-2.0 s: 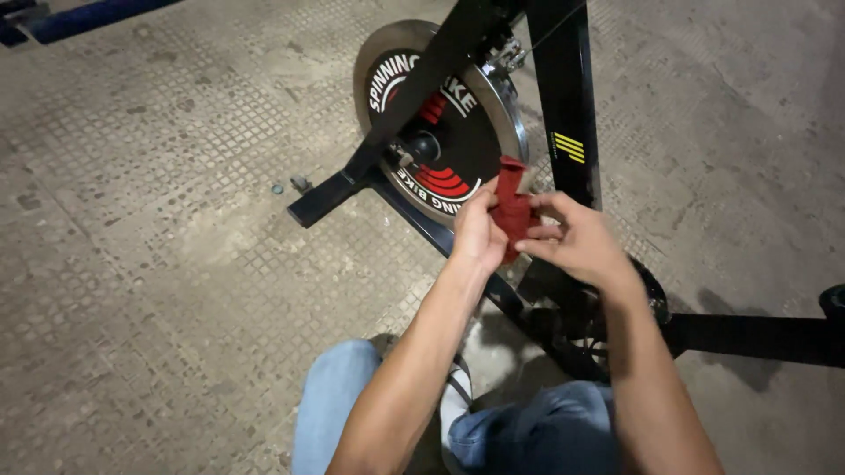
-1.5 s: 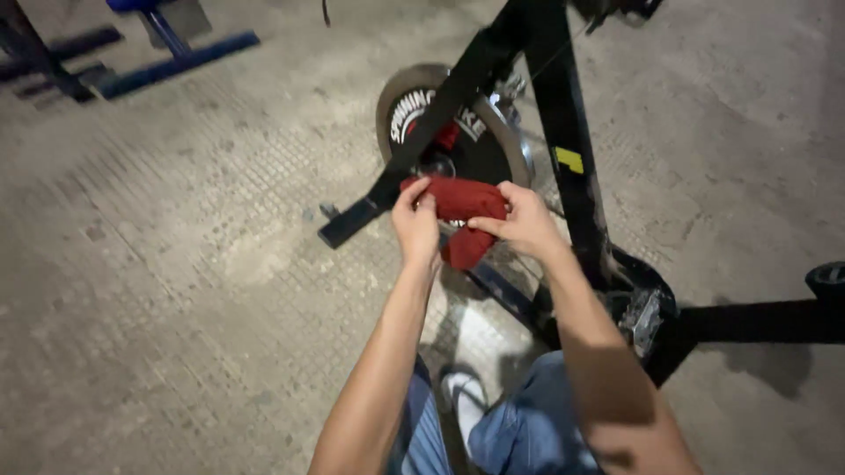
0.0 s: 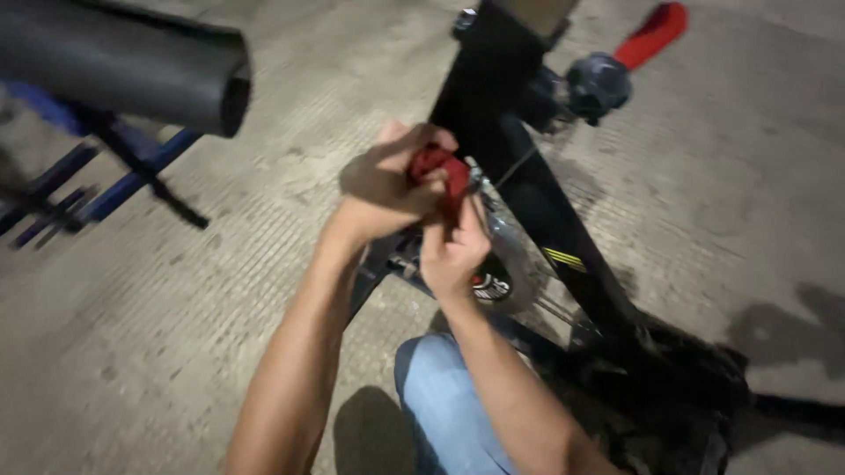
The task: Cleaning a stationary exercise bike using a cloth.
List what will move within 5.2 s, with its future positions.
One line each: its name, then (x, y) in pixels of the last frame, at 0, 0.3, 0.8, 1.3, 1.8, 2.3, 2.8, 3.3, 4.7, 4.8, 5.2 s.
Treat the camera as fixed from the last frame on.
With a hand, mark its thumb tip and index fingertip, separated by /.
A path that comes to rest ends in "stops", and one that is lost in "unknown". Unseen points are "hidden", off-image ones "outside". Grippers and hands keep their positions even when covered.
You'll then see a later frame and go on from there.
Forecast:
red cloth: (441, 177) (439, 189) (460, 178) (449, 210) (440, 238) (441, 206) (438, 187) (439, 167) (394, 216) (392, 212) (387, 218)
left hand: (438, 179)/(442, 141) (434, 193)/(453, 162) (452, 180)/(447, 167) (468, 185)/(451, 158) (459, 177)/(458, 162) (456, 168)/(444, 155) (451, 183)/(427, 154) (444, 178)/(408, 122) (369, 209)/(365, 182) (368, 208)/(360, 175) (365, 227)/(346, 187)
right hand: (434, 205)/(447, 181) (428, 208)/(436, 190) (443, 208)/(442, 198) (449, 217)/(438, 208) (444, 212)/(438, 202) (447, 206)/(443, 218) (445, 207)/(441, 214) (442, 207)/(432, 202) (404, 233)/(411, 222) (405, 231)/(411, 221) (409, 242)/(412, 229)

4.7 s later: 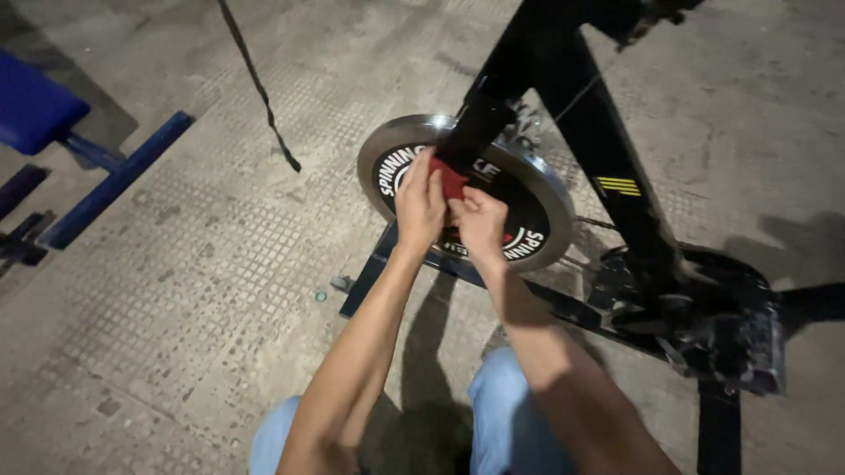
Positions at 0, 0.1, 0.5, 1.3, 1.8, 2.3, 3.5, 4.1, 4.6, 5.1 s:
red cloth: (449, 181) (449, 176) (438, 186) (433, 221) (417, 224) (428, 241) (428, 225) (456, 206) (515, 204) (516, 223)
left hand: (435, 172)/(429, 147) (440, 169)/(431, 139) (434, 189)/(416, 153) (414, 219)/(391, 199) (407, 231)/(394, 219) (404, 231)/(419, 238) (392, 229)/(409, 215) (483, 230)/(484, 210) (561, 230)/(548, 218) (568, 244)/(554, 244)
right hand: (452, 200)/(455, 190) (452, 198)/(455, 189) (450, 212)/(451, 200) (452, 230)/(456, 218) (443, 236)/(439, 222) (445, 239)/(447, 226) (467, 213)/(468, 202) (521, 206)/(524, 196) (570, 229)/(565, 220) (566, 275)/(554, 277)

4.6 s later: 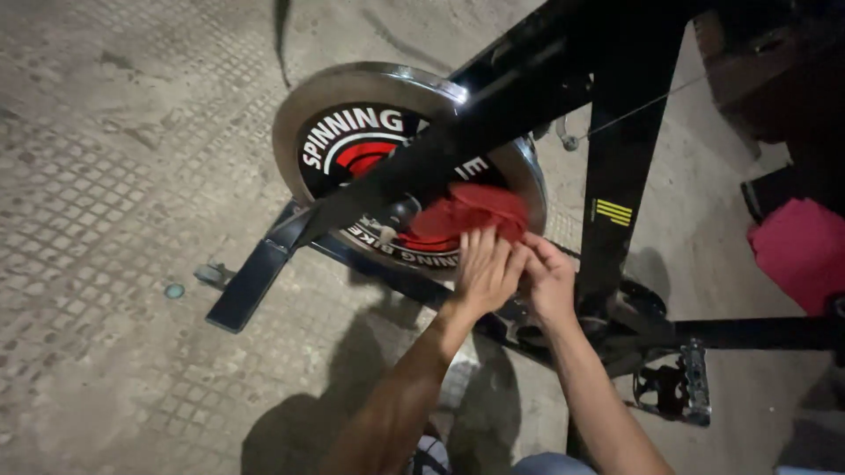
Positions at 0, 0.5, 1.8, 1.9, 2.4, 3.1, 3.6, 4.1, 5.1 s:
red cloth: (475, 215) (459, 235) (436, 220) (473, 229) (489, 248) (461, 261) (404, 266) (458, 213) (472, 227)
exercise bike flywheel: (409, 174) (409, 174) (409, 174) (409, 174) (409, 174) (409, 174) (409, 174) (409, 174) (421, 204)
left hand: (522, 253)/(506, 237) (510, 267)/(493, 264) (477, 232)/(468, 231) (508, 248)/(497, 238) (527, 275)/(515, 250) (498, 287)/(492, 267) (452, 264)/(438, 264) (496, 228)/(488, 228) (496, 251)/(491, 251)
right hand: (523, 253)/(517, 242) (506, 299)/(491, 299) (500, 312)/(454, 311) (508, 311)/(460, 310) (549, 305)/(511, 293) (507, 283)/(501, 282) (487, 288)/(479, 283) (535, 264)/(538, 243) (530, 245)/(545, 231)

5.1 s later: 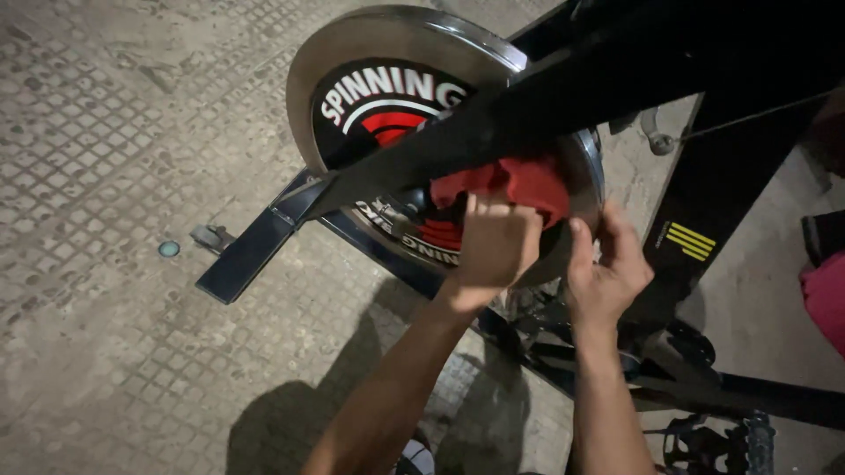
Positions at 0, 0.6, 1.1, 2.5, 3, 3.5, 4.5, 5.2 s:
red cloth: (508, 186) (491, 179) (513, 181) (512, 193) (507, 203) (505, 192) (511, 178) (515, 197)
exercise bike flywheel: (445, 148) (435, 133) (452, 129) (452, 143) (448, 139) (451, 143) (467, 145) (460, 156)
left hand: (535, 222)/(528, 222) (531, 217)/(534, 197) (539, 219)/(537, 211) (537, 232)/(527, 224) (527, 256)/(523, 247) (534, 244)/(513, 257) (538, 222)/(530, 220) (536, 248)/(527, 238)
right hand: (581, 220)/(607, 203) (562, 205)/(596, 177) (595, 202)/(617, 181) (579, 256)/(597, 243) (575, 254)/(595, 229) (591, 214)/(603, 197) (584, 199)/(615, 173) (554, 264)/(564, 251)

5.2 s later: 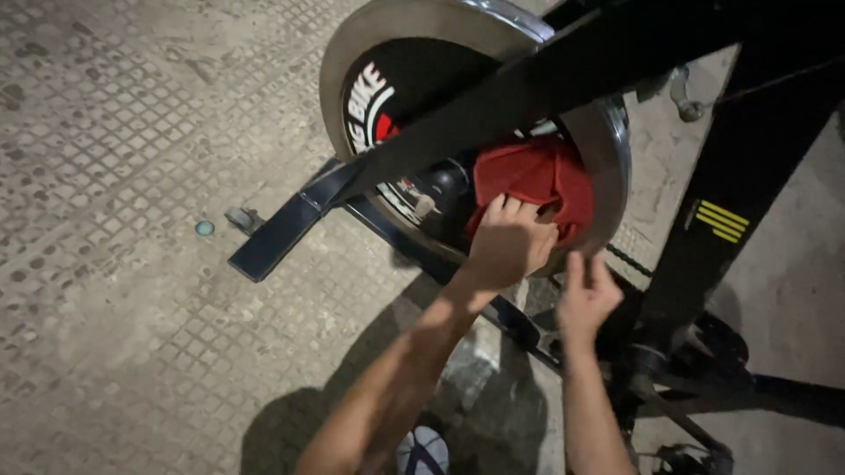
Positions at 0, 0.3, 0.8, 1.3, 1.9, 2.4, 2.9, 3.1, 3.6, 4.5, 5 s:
red cloth: (532, 182) (524, 179) (501, 175) (484, 182) (507, 178) (510, 165) (511, 175) (517, 175) (469, 195) (497, 86) (426, 121)
exercise bike flywheel: (474, 137) (466, 141) (468, 137) (461, 150) (463, 154) (474, 143) (463, 142) (476, 157) (467, 149) (463, 136) (463, 136)
left hand: (552, 233)/(544, 223) (552, 231)/(540, 227) (536, 214)/(533, 187) (514, 220)/(506, 213) (541, 233)/(532, 225) (533, 208)/(523, 190) (545, 237)/(534, 233) (550, 231)/(540, 212) (497, 241)/(495, 227) (527, 167)/(518, 150) (442, 191)/(433, 170)
right hand: (574, 252)/(585, 240) (551, 271)/(572, 253) (603, 196)/(618, 176) (549, 273)/(549, 266) (588, 193)/(616, 170) (591, 243)/(606, 226) (594, 239)/(620, 213) (600, 219)/(632, 195) (571, 254)/(595, 235) (510, 238)/(515, 198) (494, 218)/(489, 183)

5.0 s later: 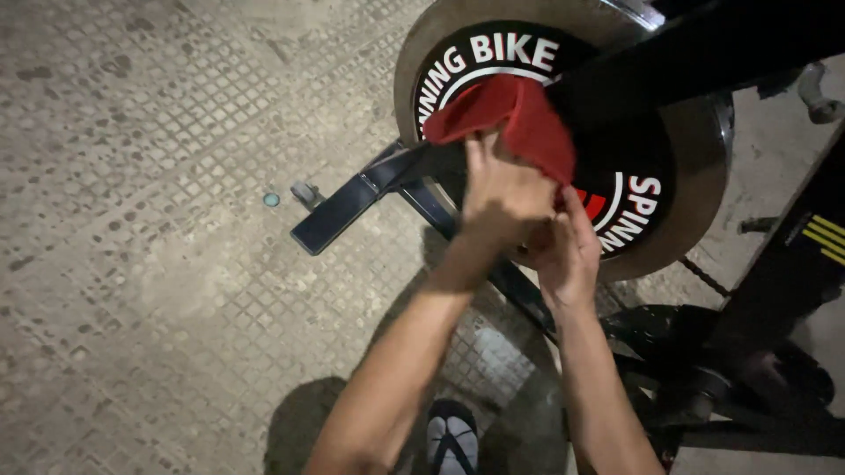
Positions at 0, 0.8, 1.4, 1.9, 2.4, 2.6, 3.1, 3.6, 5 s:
red cloth: (504, 119) (467, 139) (439, 140) (375, 157) (383, 187) stops
left hand: (512, 189)/(505, 169) (499, 165)/(482, 147) (459, 164)/(449, 139) (393, 174)/(382, 155) (393, 204)/(383, 191) (394, 199)/(383, 190) (395, 202)/(386, 181) (396, 213)/(385, 189) (394, 199)/(383, 178)
right hand: (566, 221)/(561, 186) (532, 228)/(568, 186) (470, 211)/(488, 158) (443, 195)/(438, 171) (426, 213)/(428, 196) (437, 224)/(441, 212) (441, 222)/(439, 206) (437, 224)/(440, 198) (424, 235)/(440, 198)

